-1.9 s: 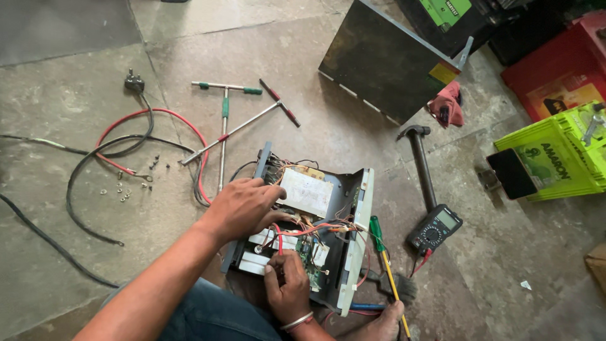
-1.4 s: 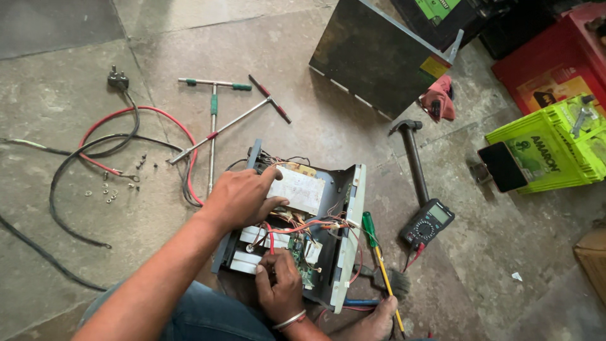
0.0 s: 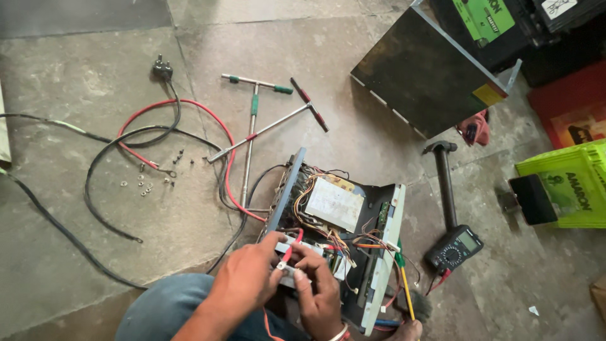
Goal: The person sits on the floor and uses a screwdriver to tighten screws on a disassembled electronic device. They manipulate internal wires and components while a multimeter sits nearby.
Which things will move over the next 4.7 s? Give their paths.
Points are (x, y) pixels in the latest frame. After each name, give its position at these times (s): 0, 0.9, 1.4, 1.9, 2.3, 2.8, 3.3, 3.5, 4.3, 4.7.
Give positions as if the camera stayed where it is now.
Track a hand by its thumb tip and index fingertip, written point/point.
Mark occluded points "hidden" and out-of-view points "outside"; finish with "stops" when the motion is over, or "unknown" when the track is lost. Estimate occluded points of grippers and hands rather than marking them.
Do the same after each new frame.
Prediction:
green circuit board with silver heat sinks: (311, 265) (308, 258) (317, 253) (319, 265) (296, 264) (305, 268) (311, 263) (307, 261) (304, 268) (302, 267)
thin red ribbon wire with white connector: (268, 325) (268, 325) (268, 325) (268, 325) (268, 325) (268, 325) (293, 304) (296, 292) (244, 179) (256, 182)
thick red battery cable: (289, 252) (267, 254) (268, 223) (270, 219) (272, 213) (272, 208) (277, 217) stops
left hand: (281, 272)/(282, 241) (260, 273)/(258, 252) (258, 219)/(255, 216) (250, 217)/(253, 220) (251, 210)/(256, 206) (268, 230)/(277, 213) (280, 267)/(303, 217) (279, 267)/(298, 237) (267, 202)/(267, 194) (264, 205)/(266, 197)
right hand: (299, 272)/(298, 266) (298, 256)/(301, 253) (285, 242)/(288, 236) (282, 228)/(285, 224) (284, 253)/(289, 246) (305, 268)/(311, 263) (299, 253)/(304, 247) (293, 246)/(292, 244) (288, 234)/(293, 235) (281, 225)/(289, 230)

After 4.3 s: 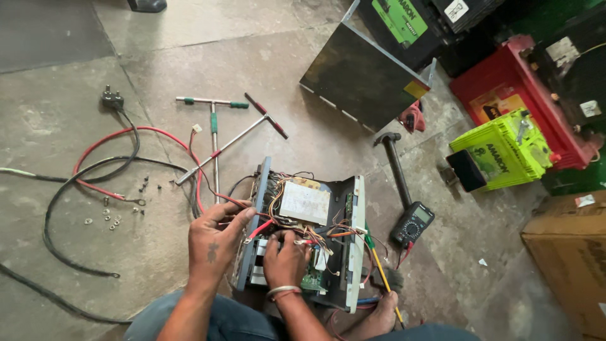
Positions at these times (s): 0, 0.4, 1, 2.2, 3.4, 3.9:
thin red ribbon wire with white connector: (220, 196) (229, 199) (226, 200) (229, 204) (236, 204) (240, 210)
left hand: (250, 213)/(248, 205) (248, 216)/(248, 208) (242, 216)/(243, 208) (262, 229)/(253, 219) (265, 232)/(253, 216) (266, 235)/(255, 218)
right hand: (273, 238)/(278, 238) (264, 231)/(272, 234) (267, 229)/(277, 228) (264, 221)/(272, 227) (266, 221)/(277, 225) (264, 229)/(275, 228)

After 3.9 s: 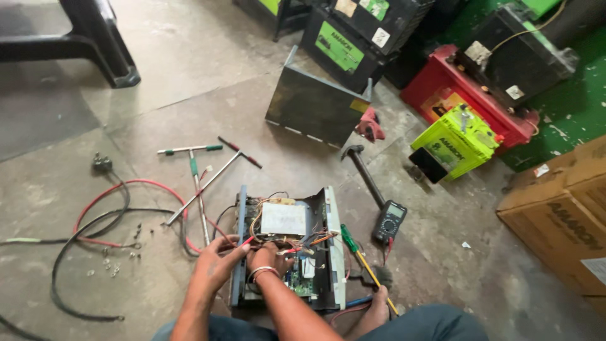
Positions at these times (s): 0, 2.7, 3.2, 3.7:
green-handled screwdriver with yellow shaft: (367, 268) (429, 247) (487, 314) outside
green circuit board with silver heat sinks: (285, 275) (270, 289) (270, 289) hidden
thin red ribbon wire with white connector: (223, 233) (252, 278) hidden hidden
thick red battery cable: (248, 241) (242, 256) (242, 256) hidden
right hand: (248, 247)/(259, 246) (421, 245)/(421, 247) (478, 321)/(478, 311) outside

